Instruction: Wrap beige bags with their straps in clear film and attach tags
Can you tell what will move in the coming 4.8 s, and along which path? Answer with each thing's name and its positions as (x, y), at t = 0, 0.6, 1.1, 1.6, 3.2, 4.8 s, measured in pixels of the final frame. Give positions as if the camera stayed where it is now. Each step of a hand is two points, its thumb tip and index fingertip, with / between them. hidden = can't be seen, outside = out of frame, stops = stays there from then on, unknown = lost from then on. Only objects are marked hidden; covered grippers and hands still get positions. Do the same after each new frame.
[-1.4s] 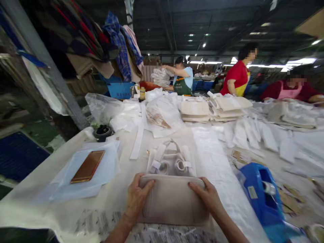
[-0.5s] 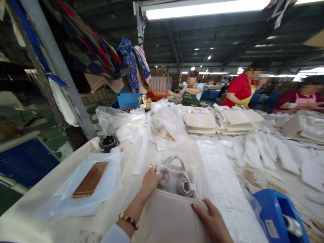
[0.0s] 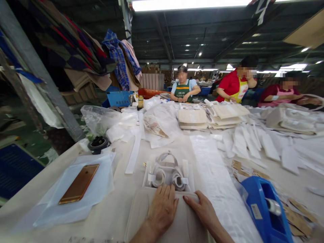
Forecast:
beige bag with coiled straps: (167, 199) (166, 195) (168, 192) (168, 193) (165, 188) (171, 184)
left hand: (175, 199)/(176, 188) (174, 199)/(176, 191) (168, 198)/(173, 188) (171, 161)/(173, 161) (169, 162)/(170, 167) (168, 155)/(169, 161)
right hand: (187, 196)/(192, 201) (184, 174)/(186, 176) (182, 209)/(174, 195) (184, 211)/(176, 193) (275, 224)/(279, 235) unknown

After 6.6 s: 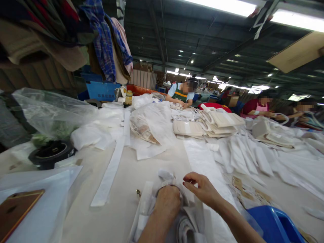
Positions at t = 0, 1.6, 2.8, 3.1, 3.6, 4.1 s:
beige bag with coiled straps: (170, 226) outside stops
clear film strip: (167, 178) (170, 242) (170, 242) outside outside outside
left hand: (174, 194)/(177, 197) (164, 173)/(166, 171) outside outside outside outside

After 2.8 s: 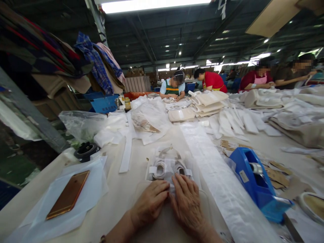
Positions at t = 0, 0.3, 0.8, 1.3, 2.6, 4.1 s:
clear film strip: (169, 174) (169, 175) (169, 185) (168, 182) (166, 181) (166, 178)
left hand: (163, 198)/(171, 194) (163, 201)/(169, 191) (164, 205)/(173, 198) (163, 203)/(173, 193) (164, 218)/(171, 194) (173, 224)/(176, 204)
right hand: (173, 192)/(173, 178) (175, 194)/(169, 193) (182, 208)/(175, 195) (182, 192)/(178, 183) outside (179, 208)/(165, 195)

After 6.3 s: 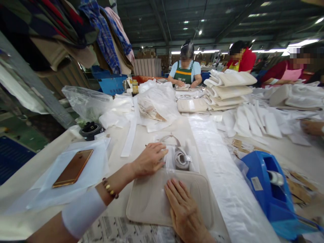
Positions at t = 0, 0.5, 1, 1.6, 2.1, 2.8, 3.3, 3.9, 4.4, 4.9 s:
clear film strip: (171, 172) (170, 174) (169, 173) (170, 177) (171, 179) (170, 192) (169, 198) (168, 206) (169, 196) (170, 173)
left hand: (163, 164)/(168, 157) (158, 210)/(170, 184) unknown
right hand: (176, 204)/(164, 187) (184, 201)/(165, 189) (181, 201)/(162, 191) (171, 200)/(163, 200) (171, 214)/(162, 214) outside outside outside (174, 232)/(167, 232) (168, 193)/(167, 196)

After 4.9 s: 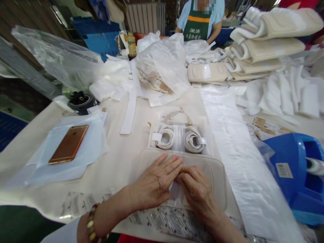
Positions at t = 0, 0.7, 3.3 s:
left hand: (169, 190)/(184, 167) (169, 200)/(178, 191) (168, 198)/(182, 184)

